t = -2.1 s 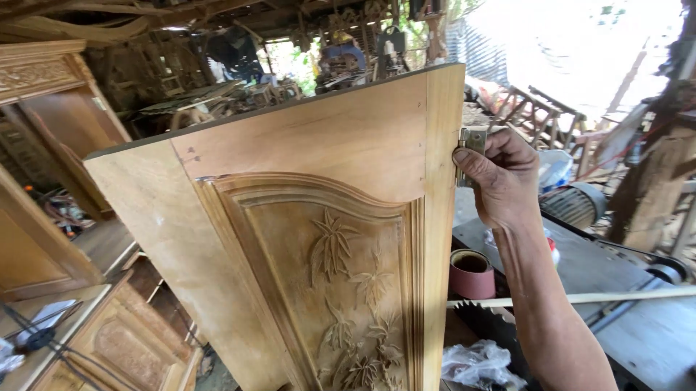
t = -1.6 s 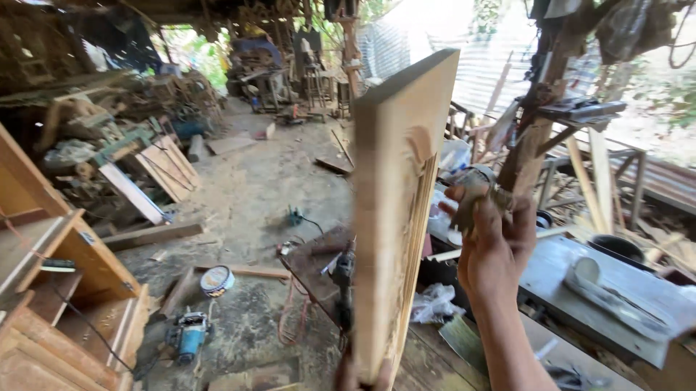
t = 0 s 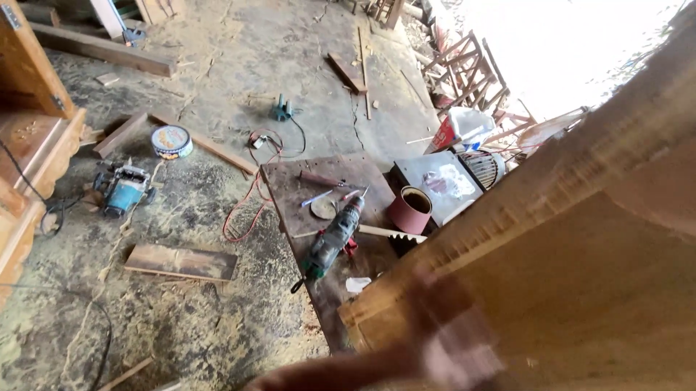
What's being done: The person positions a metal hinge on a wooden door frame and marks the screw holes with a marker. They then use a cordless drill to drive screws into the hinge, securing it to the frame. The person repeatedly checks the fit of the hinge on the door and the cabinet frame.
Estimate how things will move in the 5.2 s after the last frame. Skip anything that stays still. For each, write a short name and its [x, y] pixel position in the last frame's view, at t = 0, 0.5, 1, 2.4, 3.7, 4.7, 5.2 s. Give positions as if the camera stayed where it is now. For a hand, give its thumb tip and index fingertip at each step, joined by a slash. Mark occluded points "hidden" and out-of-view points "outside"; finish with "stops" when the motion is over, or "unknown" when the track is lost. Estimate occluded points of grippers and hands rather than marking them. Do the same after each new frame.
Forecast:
carved wooden cabinet door: [555, 277] [629, 364] outside outside outside outside outside
left hand: [475, 306]/[436, 280] [465, 321]/[442, 305] outside outside outside outside outside

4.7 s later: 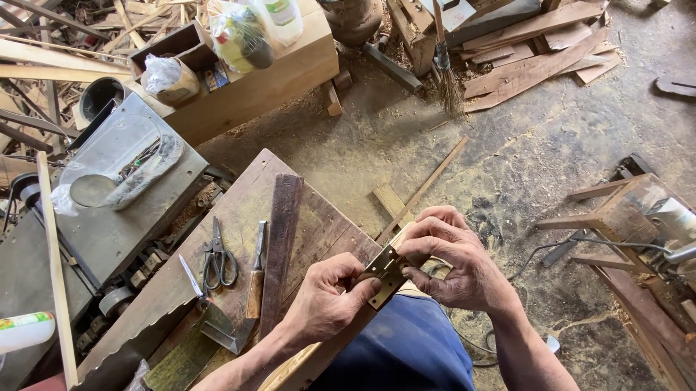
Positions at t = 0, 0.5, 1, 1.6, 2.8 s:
carved wooden cabinet door: [332, 337] [343, 322] stops
right hand: [401, 268]/[397, 255] [436, 253]/[433, 216] [395, 272]/[442, 202] [395, 281]/[436, 203] [394, 277]/[442, 201]

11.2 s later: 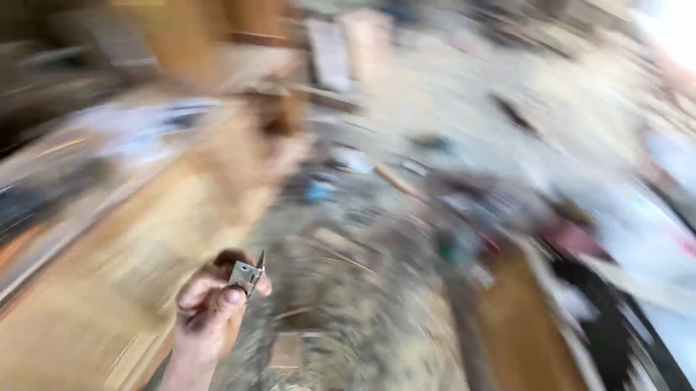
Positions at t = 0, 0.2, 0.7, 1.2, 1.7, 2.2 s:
carved wooden cabinet door: [522, 326] outside outside [527, 371] [559, 345] [578, 336]
brass butt hinge: [248, 277] [396, 294] [595, 291] [553, 263] [562, 260] [556, 268]
left hand: [239, 306]/[237, 297] [383, 303]/[380, 297] [576, 279]/[576, 283] [548, 254]/[545, 253] [550, 253]/[556, 253] [539, 256]/[555, 257]
right hand: [646, 359]/[682, 378] outside outside outside [535, 333]/[556, 330] [530, 301]/[556, 308]

